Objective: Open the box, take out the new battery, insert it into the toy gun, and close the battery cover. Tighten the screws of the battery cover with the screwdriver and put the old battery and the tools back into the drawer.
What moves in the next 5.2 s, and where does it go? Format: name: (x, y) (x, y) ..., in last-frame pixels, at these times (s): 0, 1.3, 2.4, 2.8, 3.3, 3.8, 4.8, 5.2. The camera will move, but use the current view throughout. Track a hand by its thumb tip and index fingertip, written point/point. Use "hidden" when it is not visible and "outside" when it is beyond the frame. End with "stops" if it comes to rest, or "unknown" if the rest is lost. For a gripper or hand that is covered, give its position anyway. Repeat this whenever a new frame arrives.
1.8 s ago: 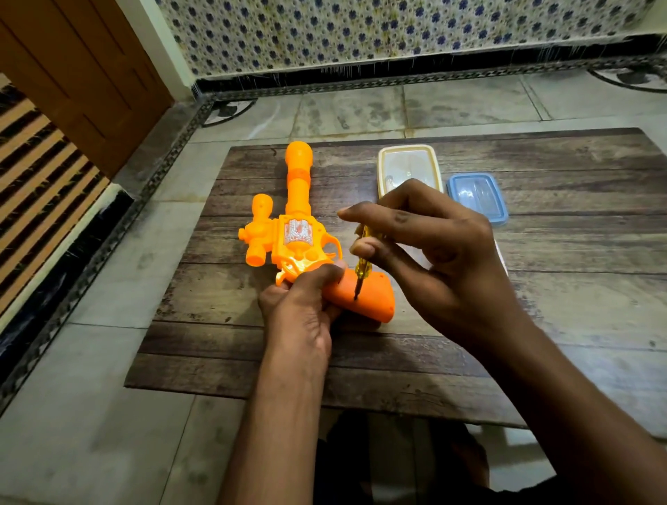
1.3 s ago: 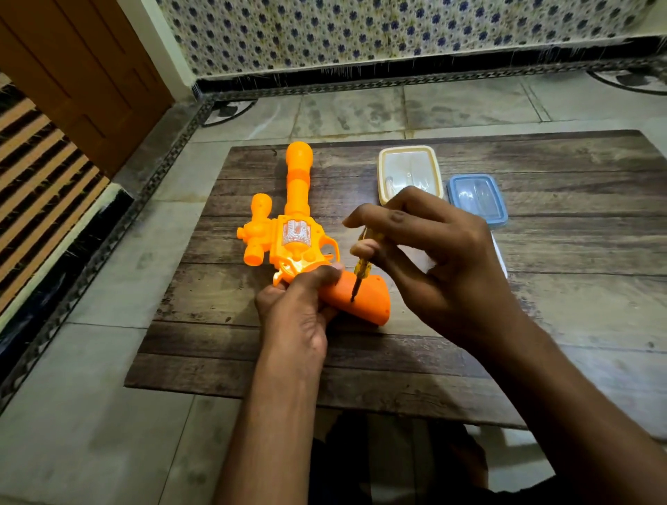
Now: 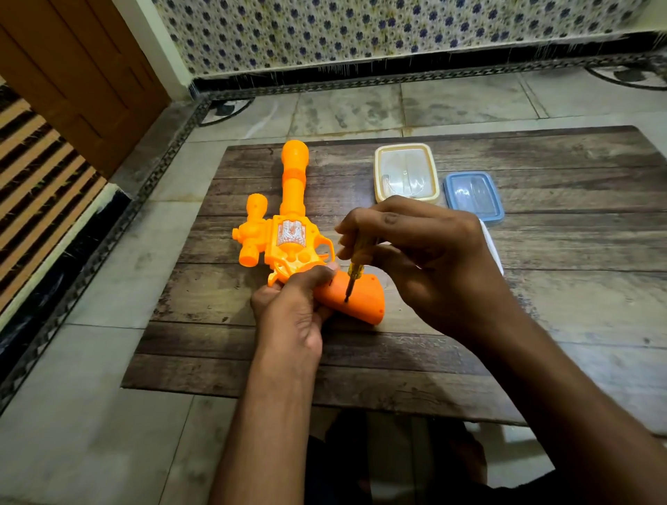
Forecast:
orange toy gun: (293, 241) (293, 242) (286, 243) (271, 254) (268, 261) (269, 261) stops
yellow screwdriver: (356, 266) (361, 252) (375, 250) (349, 239) (330, 231) (326, 242) (341, 251) (341, 251)
small white plastic tub: (493, 250) (493, 250) (493, 250) (493, 250) (493, 250) (493, 250) (492, 256) (494, 263)
left hand: (337, 273)/(318, 260) (333, 273)/(316, 263) (329, 268)/(306, 261) (311, 279)/(286, 278) (298, 278)/(278, 293) (296, 275)/(271, 290) (477, 294)/(469, 258) (467, 285)/(449, 265)
right hand: (366, 244)/(344, 224) (343, 255)/(345, 225) (370, 225)/(392, 196) (363, 231)/(347, 219) (341, 258)/(331, 250) (326, 277)/(318, 258) (517, 221)/(496, 204) (486, 245)/(488, 236)

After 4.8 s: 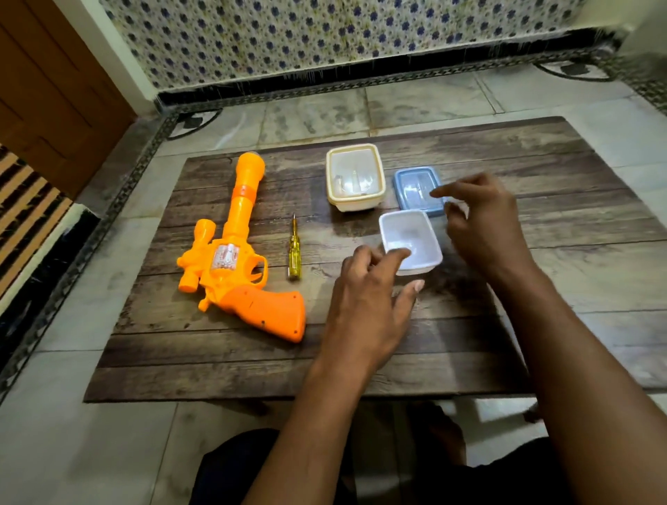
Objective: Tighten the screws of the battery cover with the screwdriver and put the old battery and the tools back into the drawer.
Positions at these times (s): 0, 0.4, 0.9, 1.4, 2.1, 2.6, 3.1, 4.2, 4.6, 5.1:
yellow screwdriver: (294, 251) (294, 251) (294, 251) (294, 251) (294, 251) (294, 251) hidden hidden (311, 217) (315, 222)
small white plastic tub: (411, 241) (407, 249) (389, 244) (381, 241) (387, 250) (380, 249) (340, 245) (392, 246) (385, 238) (368, 248)
blue plastic lid: (418, 191) (418, 191) (422, 202) (426, 211) (384, 239) (379, 243) (337, 239) (393, 241) (387, 233) (369, 244)
left hand: (418, 278)/(410, 247) (408, 272)/(393, 254) (395, 267)/(377, 251) (390, 268)/(369, 237) (368, 251)/(362, 237) (364, 249)/(367, 247) (299, 208)/(320, 228) (307, 229)/(292, 222) (300, 227)/(298, 235) (331, 235)/(335, 238)
right hand: (455, 210)/(436, 195) (432, 234)/(433, 225) (410, 226)/(434, 242) (414, 222)/(445, 196) (399, 220)/(405, 213) (386, 216)/(400, 227) (347, 214)/(359, 218) (415, 195)/(417, 228) (410, 195)/(408, 211) (393, 213)/(394, 222)

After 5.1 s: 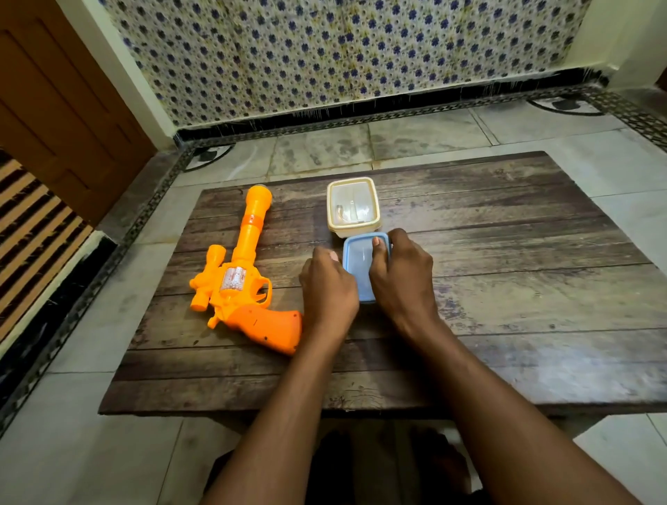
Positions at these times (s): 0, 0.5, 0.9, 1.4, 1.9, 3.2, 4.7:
yellow screwdriver: (315, 247) (318, 252) (320, 247) (279, 241) (268, 193) hidden hidden
small white plastic tub: (364, 271) (369, 263) (362, 257) (324, 237) (306, 192) hidden hidden
blue plastic lid: (364, 267) (369, 258) (362, 253) (323, 234) (305, 188) hidden hidden
left hand: (329, 259)/(333, 261) (319, 258)/(325, 250) (348, 237)/(351, 246) (312, 227)/(309, 235) (293, 177)/(293, 191) unknown
right hand: (385, 238)/(387, 247) (388, 226)/(389, 238) (380, 216)/(379, 227) (375, 207)/(391, 207) (371, 190)/(379, 202) unknown

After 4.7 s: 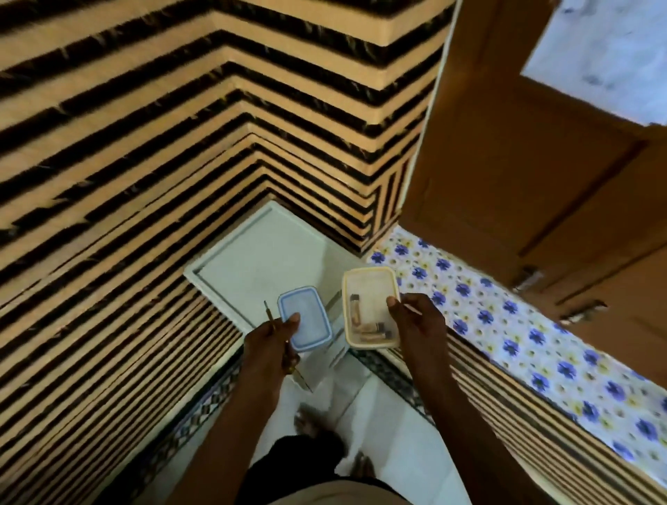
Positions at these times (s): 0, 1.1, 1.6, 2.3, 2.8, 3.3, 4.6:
yellow screwdriver: (274, 331) (256, 289) (249, 294) (262, 302) stops
small white plastic tub: (306, 320) (284, 283) stops
blue plastic lid: (305, 318) (283, 282) stops
cream box with batteries: (372, 307) (310, 256) stops
ribbed cabinet flap with orange handle: hidden hidden hidden hidden (336, 331) (336, 331) (351, 332)
left hand: (299, 319)/(289, 337) (262, 284)/(272, 296) (256, 301)/(260, 304) (275, 313)/(265, 318) (303, 354)/(284, 336) (296, 359)/(293, 346) (297, 362)/(293, 347)
right hand: (393, 303)/(395, 303) (319, 248)/(325, 246) (317, 244)/(321, 246) (325, 261)/(338, 264) (356, 312)/(358, 302) (349, 370)/(345, 351) (370, 356)/(360, 355)

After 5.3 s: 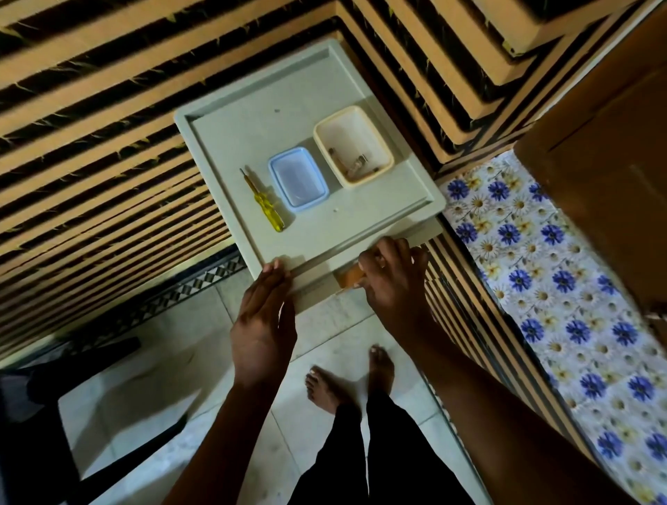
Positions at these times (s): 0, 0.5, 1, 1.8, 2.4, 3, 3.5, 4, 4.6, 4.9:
small white plastic tub: (298, 180) (298, 180) (298, 180) (299, 175) (325, 211) (372, 305) hidden hidden hidden hidden
blue plastic lid: (298, 179) (298, 179) (298, 179) (300, 173) (325, 209) (373, 304) hidden hidden hidden hidden
cream box with batteries: (353, 147) (354, 146) (379, 188) (432, 284) (433, 288) (417, 291) (385, 251) (378, 245) hidden hidden
left hand: (286, 300)/(289, 278) (287, 301)/(289, 278) (285, 299)/(287, 278) (291, 189)/(264, 190) (314, 231)/(314, 236) (373, 328)/(368, 329) unknown
right hand: (373, 265)/(372, 262) (367, 159)/(401, 152) (403, 203)/(409, 202) (454, 301)/(462, 296) (457, 306)/(463, 301) (440, 303)/(447, 297) (396, 256)/(405, 253) (387, 241)/(404, 242) (403, 262)/(405, 259) (362, 233)/(365, 217)

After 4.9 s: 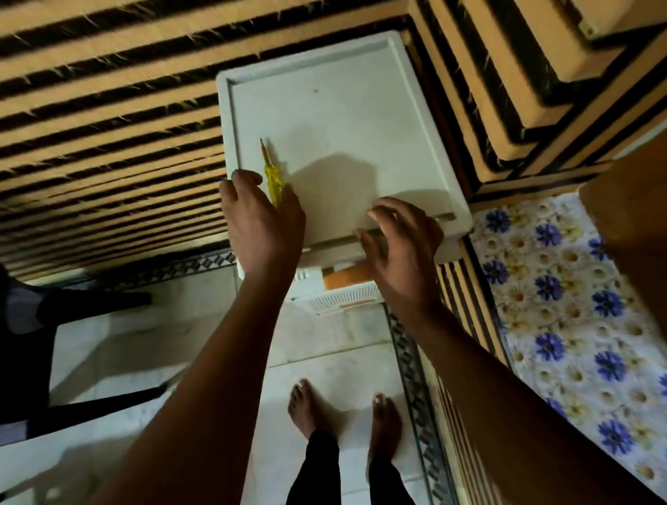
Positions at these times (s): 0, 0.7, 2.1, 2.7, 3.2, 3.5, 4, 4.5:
yellow screwdriver: (272, 177) (325, 324) hidden hidden hidden hidden hidden hidden
ribbed cabinet flap with orange handle: (344, 276) (344, 276) (344, 276) (347, 274) (381, 319) (374, 310) (373, 269) (366, 276)
left hand: (285, 190)/(258, 183) (329, 346)/(329, 346) (320, 311)/(315, 311) (300, 263)/(291, 232) (299, 262)/(290, 233) (299, 263)/(288, 232) (296, 263)/(284, 230) (277, 265)/(281, 233)
right hand: (363, 232)/(372, 217) (374, 241)/(375, 216) (380, 264)/(378, 240) (380, 306)/(367, 270) (420, 419)/(405, 384) (404, 403)/(395, 381) (356, 320)/(360, 292) (337, 283)/(404, 273)

